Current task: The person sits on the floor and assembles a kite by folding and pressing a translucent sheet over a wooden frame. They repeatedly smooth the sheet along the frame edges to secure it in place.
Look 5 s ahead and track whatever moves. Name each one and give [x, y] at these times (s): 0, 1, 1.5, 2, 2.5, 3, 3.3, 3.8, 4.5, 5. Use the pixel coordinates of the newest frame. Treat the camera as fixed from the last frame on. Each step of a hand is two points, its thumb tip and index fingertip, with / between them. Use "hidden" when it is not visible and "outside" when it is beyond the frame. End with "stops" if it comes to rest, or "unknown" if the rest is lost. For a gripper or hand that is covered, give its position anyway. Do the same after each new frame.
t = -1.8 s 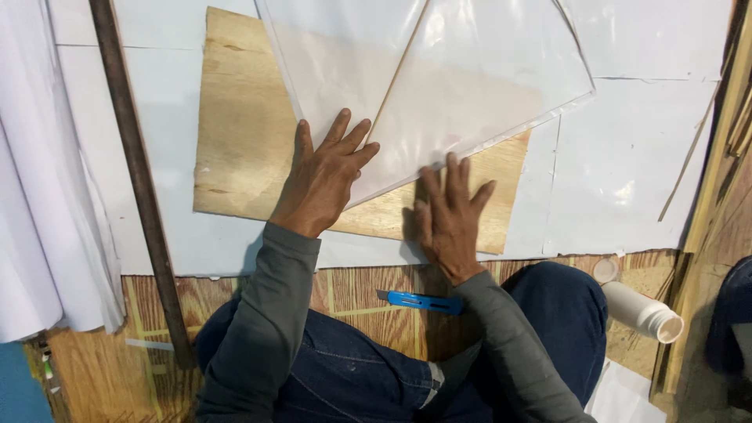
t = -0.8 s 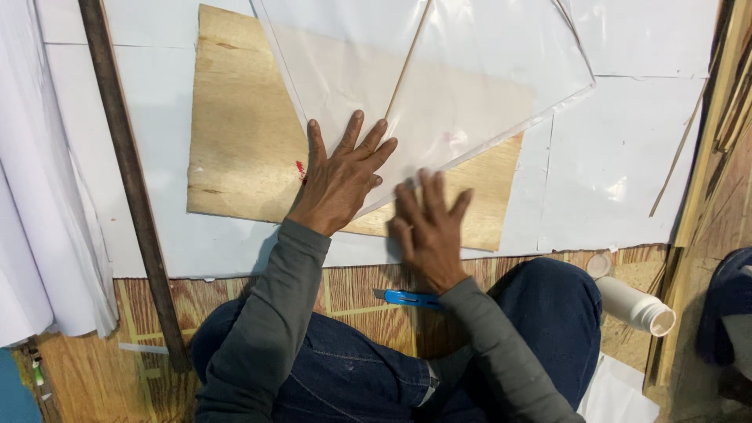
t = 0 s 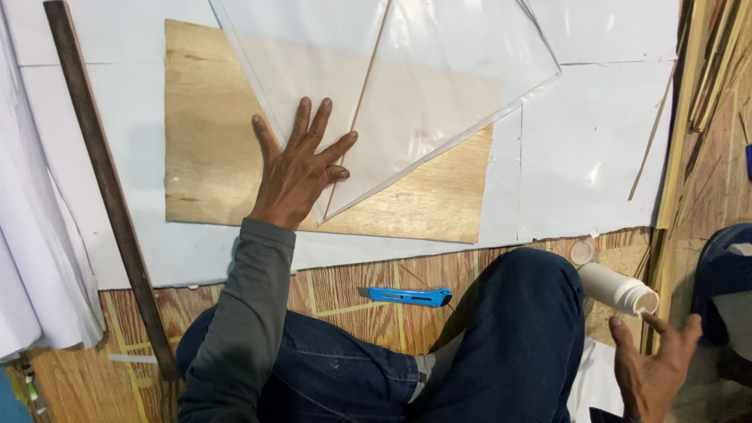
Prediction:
translucent kite with wooden frame: [378, 65] [375, 69] [377, 56] [381, 58] [384, 56] [390, 57] stops
left hand: [341, 172]/[356, 134] [362, 200]/[359, 209] [374, 180]/[373, 193] [348, 201]/[360, 167] [351, 202]/[363, 169] [343, 190]/[367, 164] stops
right hand: [619, 324]/[645, 319] [602, 315]/[629, 319] [599, 317]/[633, 318] [619, 316]/[648, 321] [438, 206]/[447, 178] [373, 219]/[364, 193] [346, 238]/[342, 208] [348, 238]/[345, 203] [389, 205]/[393, 170] [391, 206]/[392, 166]

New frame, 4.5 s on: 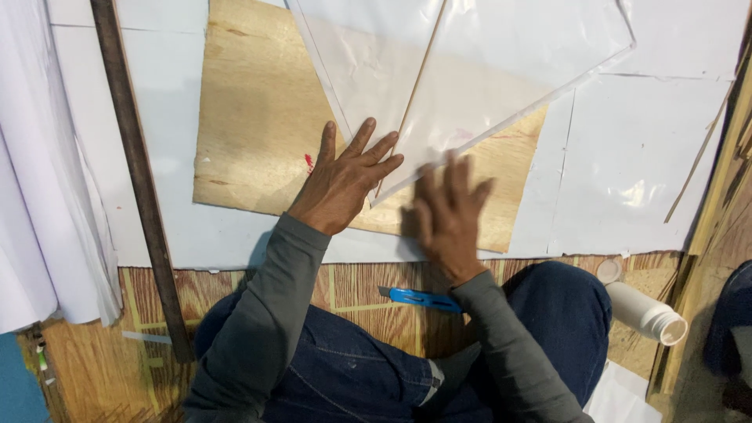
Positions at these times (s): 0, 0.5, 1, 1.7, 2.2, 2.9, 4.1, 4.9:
right hand: [417, 202]/[425, 166] [419, 203]/[426, 163] [386, 222]/[383, 190] [375, 231]/[370, 200] [463, 167]/[468, 132] [376, 235]/[373, 197] [389, 224]/[383, 187] [470, 169]/[479, 138]

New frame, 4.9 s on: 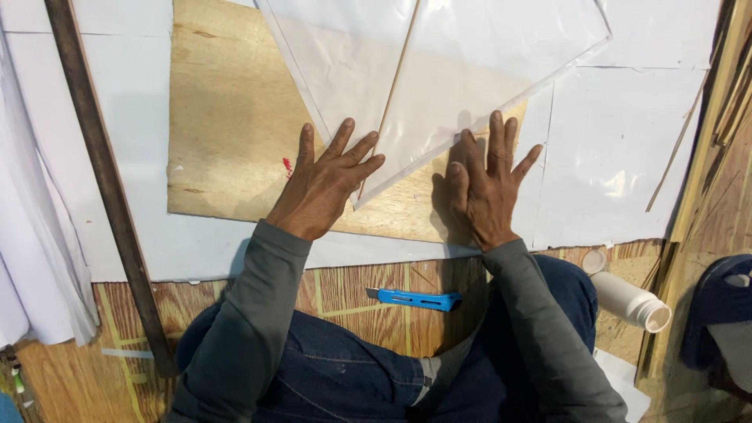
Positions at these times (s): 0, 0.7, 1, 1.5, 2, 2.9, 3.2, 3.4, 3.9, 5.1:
translucent kite with wooden frame: [414, 49] [413, 53] [417, 52] [412, 45] [391, 27] [372, 40] [375, 42] [374, 40] [372, 32] [365, 27]
left hand: [351, 184]/[382, 159] [353, 184]/[382, 158] [354, 182]/[383, 156] [364, 175]/[375, 158] [306, 168]/[300, 137] [394, 174]/[399, 144] [393, 165]/[400, 145] [391, 163]/[397, 147] [386, 163]/[387, 159] [413, 164]/[409, 155]
right hand: [454, 164]/[461, 132] [416, 192]/[418, 155] [354, 245]/[345, 208] [472, 154]/[477, 120] [599, 127]/[626, 103] [465, 183]/[504, 139] [423, 178]/[460, 131] [442, 167]/[477, 128] [485, 164]/[527, 132] [499, 176]/[540, 144]

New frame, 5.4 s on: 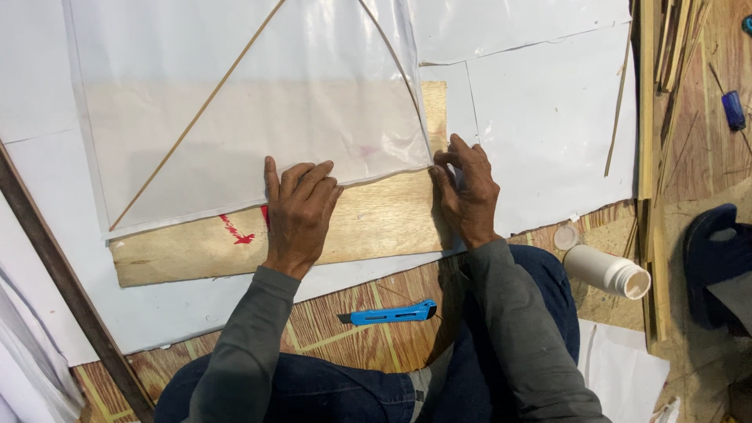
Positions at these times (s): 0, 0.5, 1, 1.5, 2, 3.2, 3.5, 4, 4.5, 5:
translucent kite with wooden frame: [253, 76] [251, 74] [254, 72] [244, 79] [240, 73] [247, 74] [253, 72] [248, 64] [252, 67] [280, 69]
left hand: [341, 187]/[335, 183] [340, 182]/[335, 182] [331, 176]/[326, 173] [325, 181]/[324, 180] [319, 182]/[317, 181] [292, 183]/[298, 168] [155, 180]/[143, 156] [166, 191]/[153, 171] [148, 191]/[130, 170] [252, 218]/[224, 184]
right hand: [433, 168]/[452, 137] [435, 160]/[461, 126] [443, 149]/[471, 119] [382, 111]/[398, 62] [377, 103]/[395, 55] [361, 112]/[374, 64] [413, 100]/[433, 50] [348, 230]/[339, 189] [367, 215]/[352, 179] [362, 219]/[351, 177]

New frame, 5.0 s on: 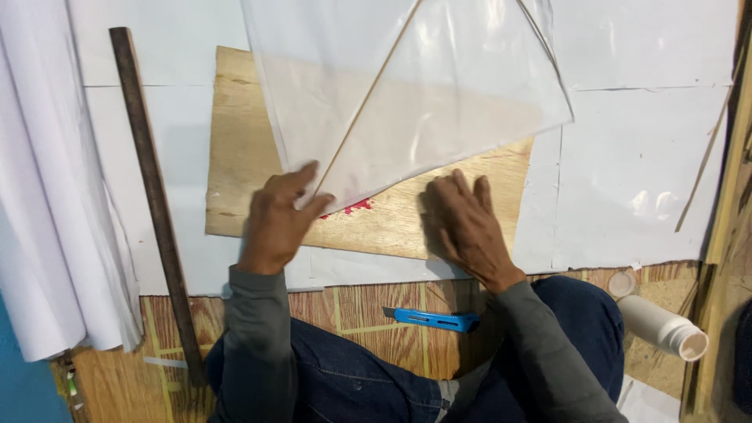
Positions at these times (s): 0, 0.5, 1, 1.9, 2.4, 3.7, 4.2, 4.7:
left hand: [335, 200]/[318, 163] [396, 219]/[383, 178] [380, 209]/[383, 180] [367, 233]/[370, 185] [358, 226]/[372, 184] [353, 222]/[369, 188] [281, 194]/[306, 178] [322, 219]/[300, 158]
right hand: [432, 223]/[434, 181] [412, 226]/[404, 190] [409, 225]/[399, 189] [426, 198]/[441, 156] [386, 253]/[370, 223] [424, 182]/[435, 128] [299, 187]/[310, 132] [316, 190]/[327, 135]

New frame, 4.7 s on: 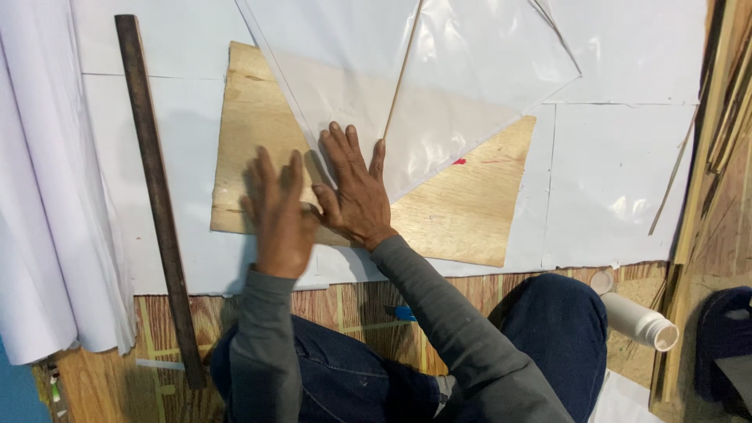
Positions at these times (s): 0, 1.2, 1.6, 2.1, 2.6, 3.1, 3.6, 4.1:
translucent kite with wooden frame: [405, 73] [399, 70] [398, 70] [401, 68] [397, 68] [378, 75] [374, 79] [373, 79]
left hand: [314, 216]/[294, 154] [357, 231]/[319, 164] [356, 230]/[318, 163] [360, 215]/[314, 165] [340, 230]/[306, 163] [249, 215]/[207, 162] [256, 203]/[188, 157] [258, 208]/[193, 159]
right hand: [311, 187]/[322, 132] [431, 102]/[435, 51] [486, 51]/[504, 3] [350, 164]/[345, 111] [596, 77]/[629, 51] [476, 121]/[500, 91] [243, 161]/[238, 114] [439, 134]/[458, 91]

